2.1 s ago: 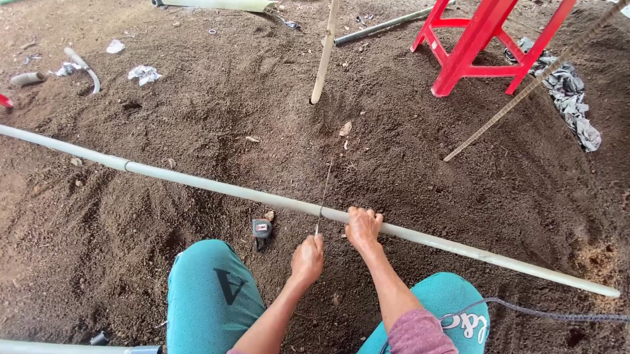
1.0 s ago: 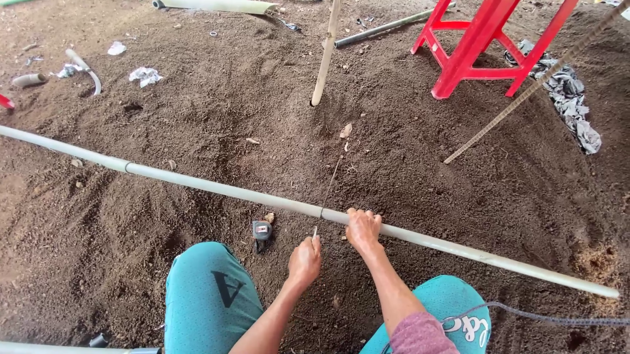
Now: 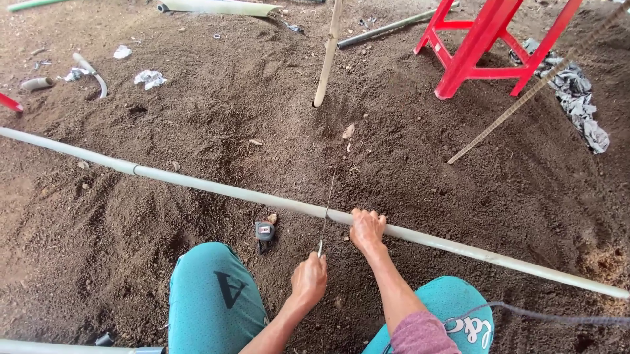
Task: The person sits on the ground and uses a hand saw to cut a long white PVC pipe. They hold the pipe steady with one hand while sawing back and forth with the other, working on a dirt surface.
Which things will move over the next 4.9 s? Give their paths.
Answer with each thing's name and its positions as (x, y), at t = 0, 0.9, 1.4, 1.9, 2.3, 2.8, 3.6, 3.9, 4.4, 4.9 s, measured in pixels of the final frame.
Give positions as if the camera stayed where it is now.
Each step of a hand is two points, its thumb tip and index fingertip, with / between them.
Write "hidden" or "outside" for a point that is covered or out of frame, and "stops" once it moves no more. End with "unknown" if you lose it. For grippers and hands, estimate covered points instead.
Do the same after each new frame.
thin hand saw: (327, 215) (326, 208) (323, 208) (327, 213) (327, 212) (319, 203) (327, 210) stops
left hand: (320, 256)/(318, 268) (316, 248)/(314, 261) (319, 249)/(318, 261) (323, 255)/(320, 268) (321, 253)/(319, 264) (314, 244)/(313, 256) (320, 252)/(318, 263) (321, 259)/(318, 271) (314, 255)/(313, 264) (318, 257)/(316, 265)

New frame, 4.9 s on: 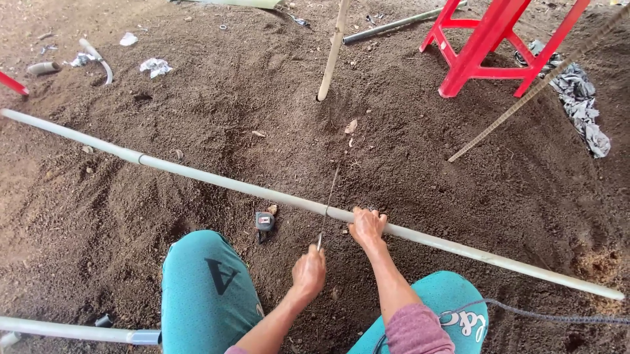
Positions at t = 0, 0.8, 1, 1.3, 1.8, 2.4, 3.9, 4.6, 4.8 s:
left hand: (319, 250)/(317, 259) (324, 250)/(323, 259) (321, 250)/(320, 259) (327, 257)/(322, 267) (322, 248)/(323, 257) (324, 245)/(324, 256) (322, 242)/(322, 254) (326, 257)/(323, 270) (327, 248)/(325, 261)

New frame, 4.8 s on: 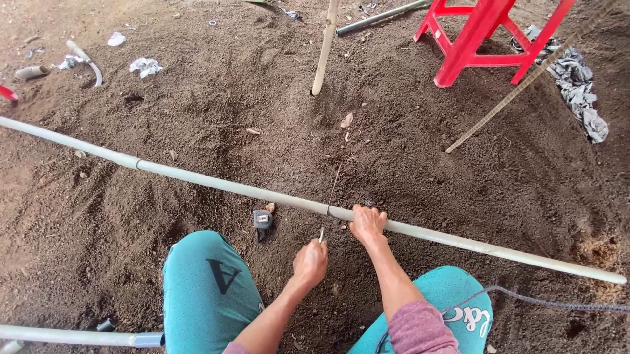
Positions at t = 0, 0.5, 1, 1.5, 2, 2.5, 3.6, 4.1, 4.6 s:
thin hand saw: (330, 202) (329, 206) (327, 199) (325, 207) (327, 203) (323, 202) (324, 199) (322, 204) (320, 211)
left hand: (324, 242)/(322, 255) (323, 245)/(321, 259) (319, 241)/(322, 253) (318, 248)/(319, 260) (314, 243)/(317, 255) (315, 241)/(317, 252) (311, 241)/(312, 253) (313, 245)/(315, 257) (314, 253)/(313, 268)
right hand: (357, 223)/(357, 214) (365, 226)/(367, 217) (365, 218)/(367, 211) (367, 219)/(364, 213) (366, 225)/(361, 219) (360, 231)/(354, 222) (355, 231)/(353, 222) stops

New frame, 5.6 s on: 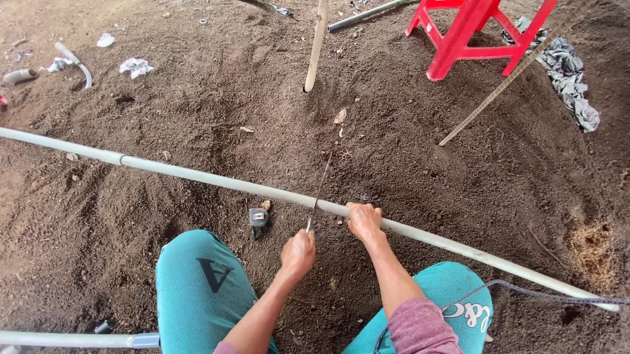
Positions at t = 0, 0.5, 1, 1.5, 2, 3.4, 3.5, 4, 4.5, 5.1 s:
thin hand saw: (319, 193) (315, 194) (318, 196) (319, 202) (316, 205) (319, 198) (318, 194) (317, 195) (322, 201) (323, 193)
left hand: (308, 232)/(311, 244) (308, 232)/(311, 244) (311, 235)/(313, 248) (312, 243)/(315, 256) (311, 247)/(312, 261) (308, 238)/(311, 250) (314, 233)/(312, 245) (310, 235)/(313, 247) (315, 244)/(318, 255) (315, 232)/(313, 245)

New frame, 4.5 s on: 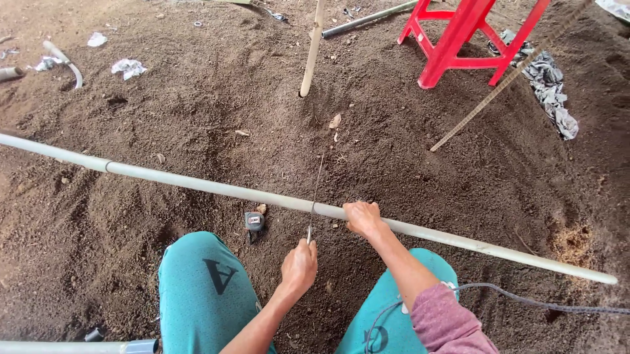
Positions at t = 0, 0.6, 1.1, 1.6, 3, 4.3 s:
left hand: (309, 242)/(312, 253) (309, 231)/(307, 243) (309, 228)/(306, 241) (305, 231)/(307, 243) (312, 236)/(315, 248) (310, 225)/(313, 240)
right hand: (351, 222)/(349, 216) (355, 215)/(350, 217) (354, 209)/(349, 209) (346, 220)/(337, 212) (346, 214)/(338, 207) (345, 210)/(338, 205)

